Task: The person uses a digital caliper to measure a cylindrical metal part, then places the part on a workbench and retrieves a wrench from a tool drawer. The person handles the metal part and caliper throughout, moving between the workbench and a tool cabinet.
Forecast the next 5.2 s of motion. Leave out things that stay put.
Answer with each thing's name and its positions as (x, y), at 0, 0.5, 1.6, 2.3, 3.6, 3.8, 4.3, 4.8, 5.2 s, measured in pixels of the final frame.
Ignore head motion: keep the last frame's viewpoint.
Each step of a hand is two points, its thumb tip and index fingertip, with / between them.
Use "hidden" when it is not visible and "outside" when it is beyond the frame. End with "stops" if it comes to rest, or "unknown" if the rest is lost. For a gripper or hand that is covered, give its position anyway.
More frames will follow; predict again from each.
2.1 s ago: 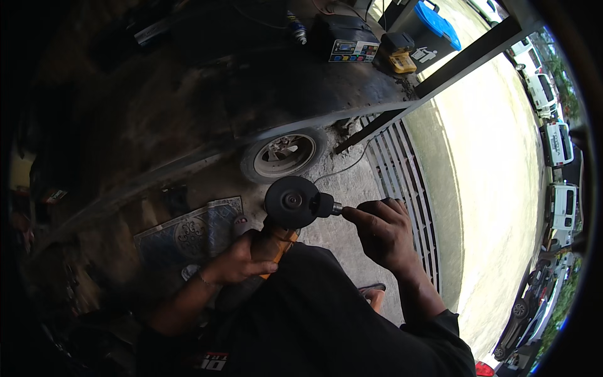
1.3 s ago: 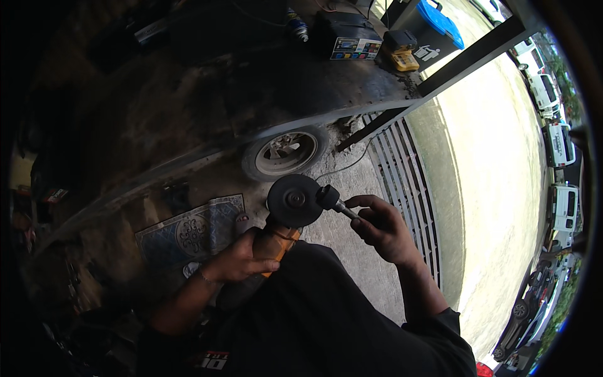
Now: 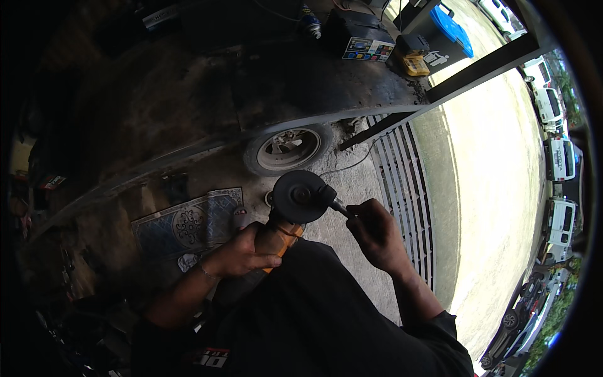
right hand: (350, 220)/(350, 210) (346, 222)/(349, 212) (348, 227)/(354, 220) (345, 232)/(346, 224) (343, 228)/(346, 224) (345, 228)/(345, 225) (352, 229)/(347, 226) stops

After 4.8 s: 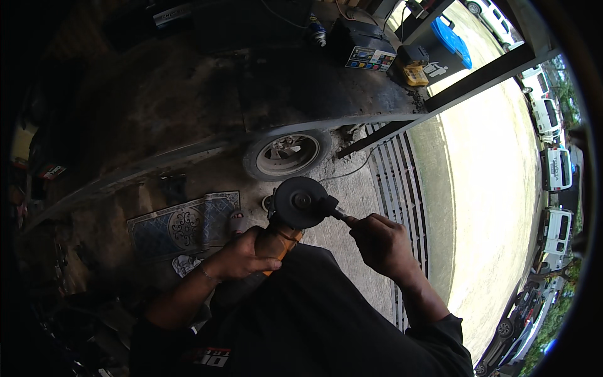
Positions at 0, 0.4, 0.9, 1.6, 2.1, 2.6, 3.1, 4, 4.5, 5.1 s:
orange and black angle grinder: (285, 235) (284, 235) (283, 233) (274, 223) (251, 211) (226, 168) (160, 119) (141, 94) (138, 94) (136, 93)
metal link rod with black bushing: (341, 216) (340, 215) (337, 214) (365, 234) (371, 216) (278, 158) (338, 168) (317, 213) (325, 235) (354, 217)
left hand: (280, 265)/(274, 238) (281, 265)/(273, 238) (280, 263)/(275, 237) (270, 255)/(264, 224) (249, 245)/(256, 213) (229, 204)/(240, 176) (169, 142)/(168, 128) (145, 102)/(141, 101) (148, 100)/(143, 97) (152, 98)/(143, 92)
right hand: (355, 232)/(351, 226) (353, 232)/(349, 225) (348, 231)/(348, 227) (364, 249)/(370, 234) (370, 235)/(370, 211) (243, 190)/(282, 160) (317, 183)/(338, 172) (308, 234)/(319, 214) (325, 243)/(330, 230) (340, 233)/(355, 219)

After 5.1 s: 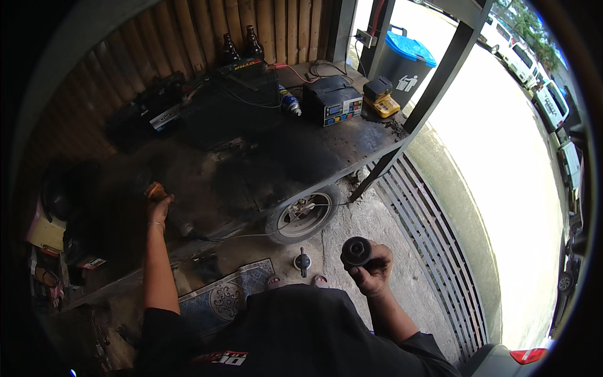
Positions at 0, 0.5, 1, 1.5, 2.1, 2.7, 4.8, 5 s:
metal link rod with black bushing: (356, 256) (333, 224) (289, 218) (268, 213) (251, 251) (205, 286) (269, 243) (266, 242)
digital caliper: (236, 80) (236, 80) (236, 80) (236, 80) (236, 80) (248, 69) (310, 274) (309, 272)
left hand: (171, 194)/(161, 190) (180, 197)/(166, 200) (196, 204)/(180, 196) (244, 228)/(248, 223) (254, 262)/(263, 263) (207, 297)/(197, 287) (297, 288)/(271, 244) (296, 284)/(269, 240)
right hand: (349, 271)/(358, 257) (336, 246)/(338, 224) (304, 234)/(294, 216) (278, 230)/(276, 217) (272, 206)/(285, 207) (257, 80)/(261, 71) (347, 304)/(342, 298) (346, 303)/(339, 297)

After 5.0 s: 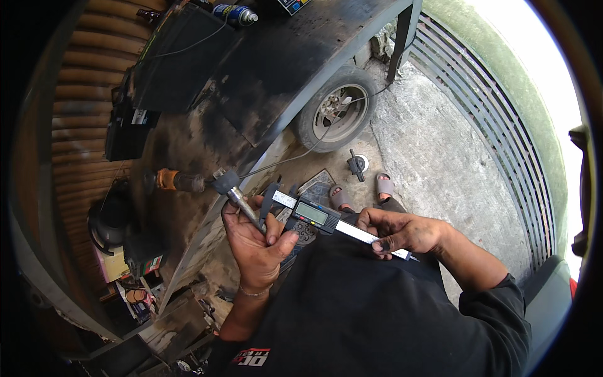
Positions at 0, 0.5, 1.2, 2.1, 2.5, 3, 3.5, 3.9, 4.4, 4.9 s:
metal link rod with black bushing: (240, 200) (241, 203) (239, 202) (249, 208) (248, 206) (257, 202) (263, 204) stops
digital caliper: (314, 215) (312, 222) (316, 219) (319, 215) (316, 212) (315, 202) (319, 205) stops
left hand: (295, 238)/(246, 194) (299, 240)/(242, 198) (297, 241)/(238, 198) (274, 225)/(247, 204) (272, 223)/(249, 203) (275, 215)/(259, 199) (283, 217)/(267, 202) (281, 219)/(268, 201) (280, 222)/(265, 207) (279, 221)/(268, 208)
right hand: (369, 251)/(363, 239) (369, 253)/(362, 241) (370, 252)/(365, 240) (319, 226)/(336, 220) (324, 226)/(343, 211) (326, 214)/(347, 199) (330, 215)/(350, 201) (337, 216)/(352, 200) (328, 216)/(346, 202) (336, 223)/(347, 196)

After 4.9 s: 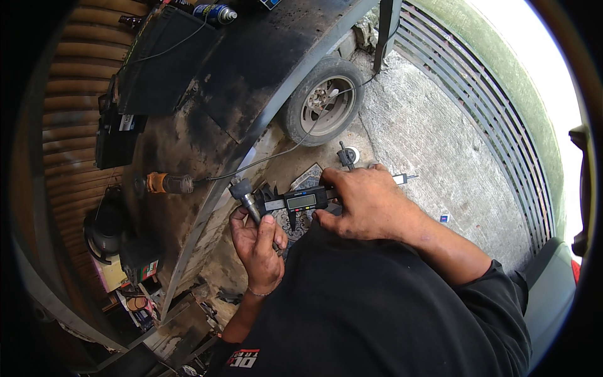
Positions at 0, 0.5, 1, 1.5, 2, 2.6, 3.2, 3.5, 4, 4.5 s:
metal link rod with black bushing: (250, 203) (251, 203) (251, 202) (253, 200) (252, 198) (253, 196) (257, 199) (257, 200) (260, 202) (266, 200)
left hand: (267, 216)/(254, 203) (266, 215)/(254, 207) (258, 214)/(250, 207) (266, 215)/(252, 206) (266, 213)/(253, 203) (268, 213)/(254, 203) (277, 219)/(258, 203) (276, 218)/(261, 202) (276, 220)/(261, 207) (279, 218)/(267, 204)
right hand: (325, 214)/(334, 186) (334, 213)/(330, 175) (341, 209)/(338, 177) (344, 208)/(339, 181) (343, 208)/(336, 178) (339, 209)/(334, 174) (336, 213)/(334, 179) (339, 213)/(335, 179) (337, 215)/(330, 183) (330, 220)/(325, 183)

